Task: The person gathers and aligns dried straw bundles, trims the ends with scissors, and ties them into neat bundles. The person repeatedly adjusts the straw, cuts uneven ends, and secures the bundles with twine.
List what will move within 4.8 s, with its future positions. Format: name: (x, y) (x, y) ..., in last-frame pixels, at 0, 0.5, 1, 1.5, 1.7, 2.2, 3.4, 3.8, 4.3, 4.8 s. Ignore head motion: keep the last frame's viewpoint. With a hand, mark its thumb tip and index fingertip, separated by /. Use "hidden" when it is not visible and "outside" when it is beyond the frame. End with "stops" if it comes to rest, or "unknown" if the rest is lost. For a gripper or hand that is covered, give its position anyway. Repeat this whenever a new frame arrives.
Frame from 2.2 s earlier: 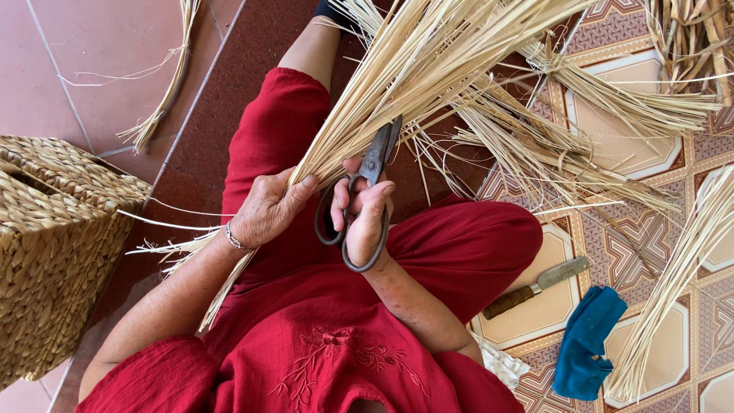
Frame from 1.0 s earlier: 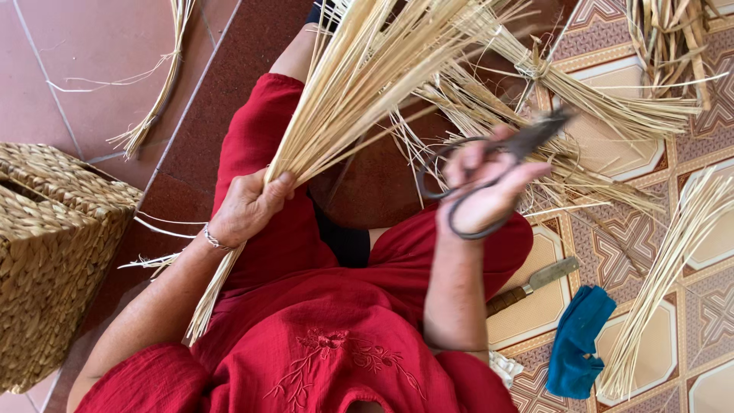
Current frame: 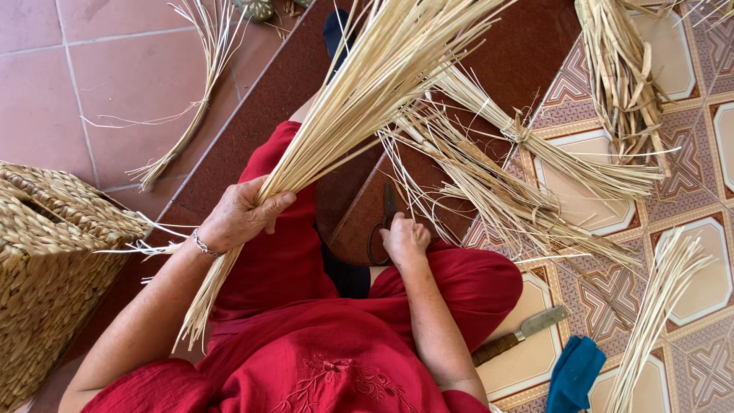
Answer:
long loose straw bundle: (327, 132) (368, 166) (357, 173) (351, 176) (350, 176) (339, 180) (332, 180) (344, 170) (351, 176) (357, 182)
left hand: (291, 198)/(297, 192) (309, 214)/(311, 217) (307, 205)/(315, 210) (300, 193)/(309, 199) (295, 190)/(307, 197) (292, 194)/(301, 191) (289, 188)/(301, 183) (296, 197)/(306, 191) (299, 200)/(312, 201) (308, 208)/(303, 210)
right hand: (379, 230)/(398, 218) (379, 172)/(375, 155) (401, 187)/(383, 167) (378, 191)/(380, 171) (380, 193)/(382, 171) (379, 193)/(382, 162) (384, 187)/(370, 175) (369, 181)/(376, 156) (357, 184)/(371, 172) (371, 225)/(373, 202)

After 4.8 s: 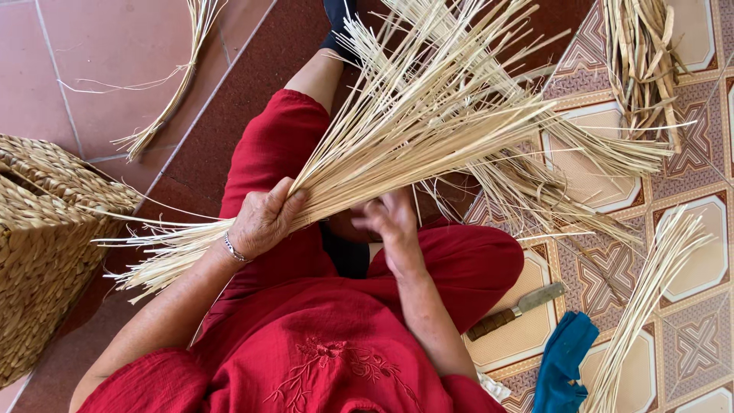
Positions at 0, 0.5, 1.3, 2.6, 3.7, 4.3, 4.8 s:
long loose straw bundle: (356, 166) (359, 178) (356, 178) (347, 169) (347, 180) (351, 179) (348, 174)
left hand: (303, 194)/(298, 196) (306, 198)/(297, 204) (306, 197)/(301, 201) (292, 193)/(289, 202) (294, 198)/(285, 209) stops
right hand: (371, 212)/(372, 187) (419, 156)/(425, 147) (417, 162)/(422, 161) (706, 263)/(713, 258) (525, 145)/(529, 156) (733, 214)/(714, 209) outside/(726, 246)

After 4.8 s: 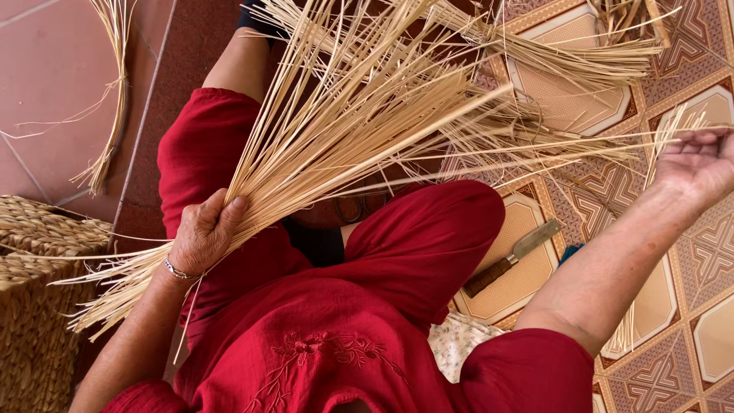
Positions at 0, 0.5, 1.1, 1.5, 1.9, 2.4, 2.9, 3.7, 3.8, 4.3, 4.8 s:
long loose straw bundle: (298, 161) (267, 157) (247, 140) (240, 133) (258, 135) (256, 141) (245, 143) (256, 151) (260, 149) (277, 139) (290, 146)
left hand: (241, 200)/(239, 207) (220, 192)/(225, 196) (201, 184)/(210, 189) (196, 183)/(205, 197) (213, 182)/(223, 191) (217, 178)/(230, 181) (220, 164)/(239, 167) (240, 192)/(245, 168) (246, 205)/(242, 169) (253, 219)/(247, 188) (248, 231)/(254, 220)
right hand: outside/(729, 137) outside (681, 201)/(689, 201) (417, 183)/(421, 161) (444, 158)/(446, 148) (663, 132)/(668, 118) (588, 58)/(576, 54) (307, 149)/(307, 149) (295, 152)/(296, 153) (310, 155)/(309, 140) (301, 158)/(303, 135)

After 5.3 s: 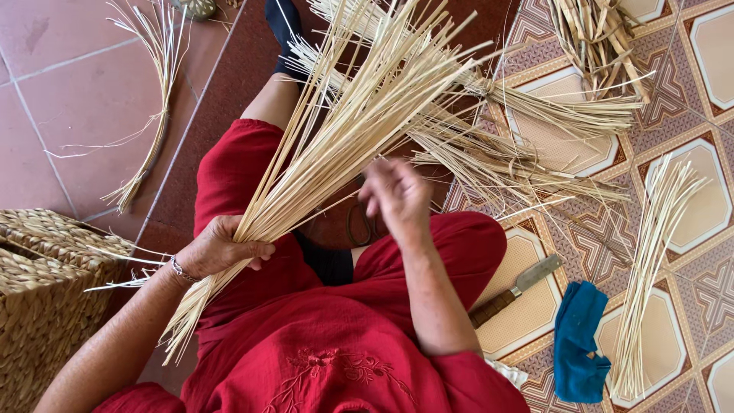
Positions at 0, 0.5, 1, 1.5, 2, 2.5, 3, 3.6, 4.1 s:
long loose straw bundle: (315, 172) (319, 181) (311, 182) (318, 183) (318, 169) (315, 171) (285, 158) (305, 170) (301, 176)
left hand: (267, 251)/(273, 244) (270, 257)/(277, 243) (271, 249)/(276, 239) (276, 258)/(284, 237) (272, 258)/(279, 241) (272, 252)/(277, 240) (259, 230)/(263, 238) (246, 212)/(257, 237) (261, 214)/(264, 220)
right hand: (374, 170)/(368, 171) (426, 122)/(419, 120) (420, 134)/(417, 138) (391, 139)/(390, 135) (334, 176)/(334, 183) (323, 198)/(327, 202) (321, 226)/(323, 221) (345, 171)/(353, 150) (346, 178)/(351, 160)

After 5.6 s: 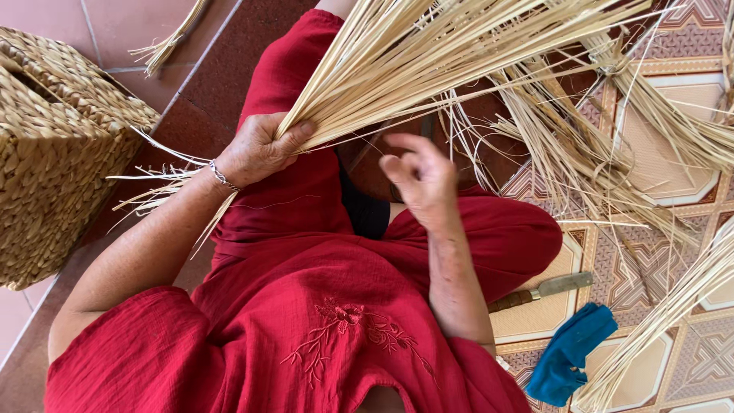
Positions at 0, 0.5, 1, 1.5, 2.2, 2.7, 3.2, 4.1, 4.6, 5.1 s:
long loose straw bundle: (361, 80) (352, 77) (356, 90) (375, 103) (385, 119) (387, 106) (389, 100) (378, 98) (369, 89) (372, 84)
left hand: (310, 126)/(311, 145) (307, 127)/(310, 142) (315, 143)/(311, 143) (320, 148)/(318, 152) (318, 143)/(326, 138) (318, 141)/(322, 144) (322, 141)/(314, 145) (329, 146)/(315, 144) (321, 134)/(308, 144) (321, 130)/(304, 143)
right hand: (396, 158)/(395, 144) (460, 152)/(445, 159) (492, 160)/(508, 125) (465, 90)/(476, 75) (468, 72)/(470, 74) (480, 112)/(478, 117) (386, 133)/(392, 137) (430, 133)/(424, 148) (397, 125)/(408, 134) (396, 110)/(400, 125)

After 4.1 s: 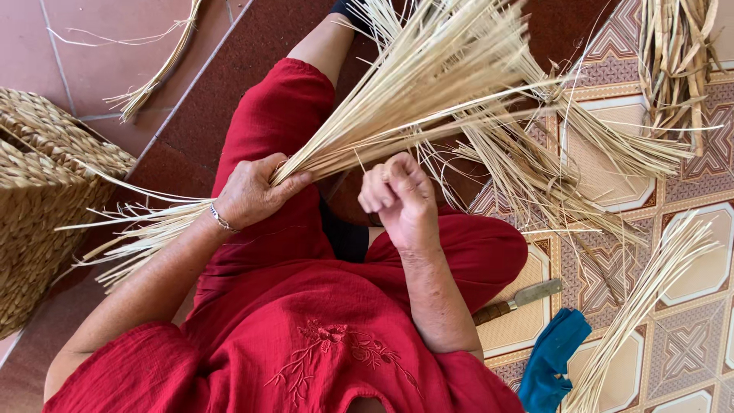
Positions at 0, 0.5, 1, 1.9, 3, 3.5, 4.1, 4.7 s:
long loose straw bundle: (350, 132) (340, 125) (343, 120) (327, 123) (286, 99) (293, 101) (312, 102) (310, 105)
large dark metal scissors: (395, 190) (395, 190) (395, 190) (395, 190) (396, 184) (397, 206) (372, 178) (366, 179)
left hand: (306, 178)/(292, 176) (298, 167)/(286, 176) (298, 163)/(282, 176) (297, 192)/(302, 176) (259, 147)/(273, 167) (259, 149)/(284, 172) (263, 153)/(287, 177) (265, 153)/(282, 183)
right hand: (397, 164)/(393, 177) (368, 156)/(378, 165) (366, 142)/(371, 156) (355, 158)/(356, 148) (390, 206)/(404, 189) (375, 221)/(397, 178) (339, 196)/(382, 148) (337, 196)/(378, 149)

